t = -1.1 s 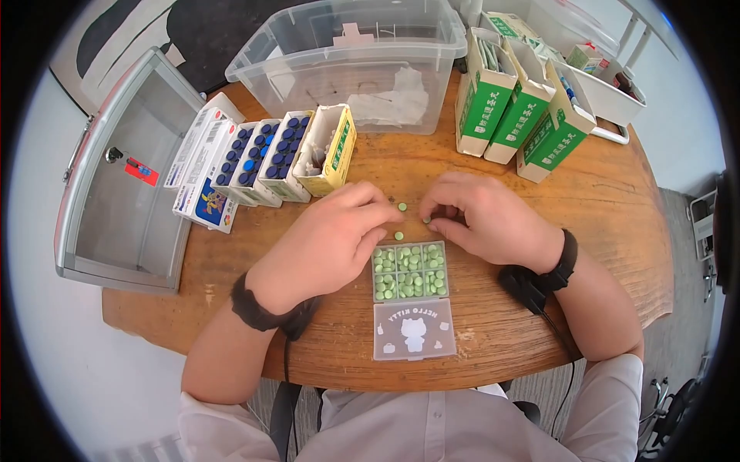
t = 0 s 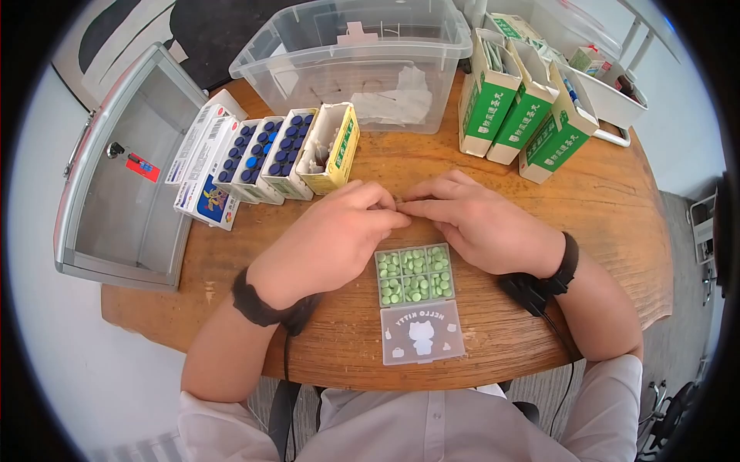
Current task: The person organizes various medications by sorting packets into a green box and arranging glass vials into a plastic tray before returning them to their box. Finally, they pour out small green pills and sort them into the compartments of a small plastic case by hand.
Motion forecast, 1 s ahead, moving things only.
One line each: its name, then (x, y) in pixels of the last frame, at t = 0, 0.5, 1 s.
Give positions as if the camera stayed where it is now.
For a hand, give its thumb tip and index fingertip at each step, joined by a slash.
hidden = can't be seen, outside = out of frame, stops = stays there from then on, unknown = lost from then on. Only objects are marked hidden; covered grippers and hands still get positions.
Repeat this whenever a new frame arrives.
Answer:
left hand: (385, 231)/(397, 223) (384, 230)/(390, 218) (401, 290)/(404, 278)
right hand: (438, 225)/(413, 213) (438, 225)/(440, 215) (433, 245)/(425, 239)

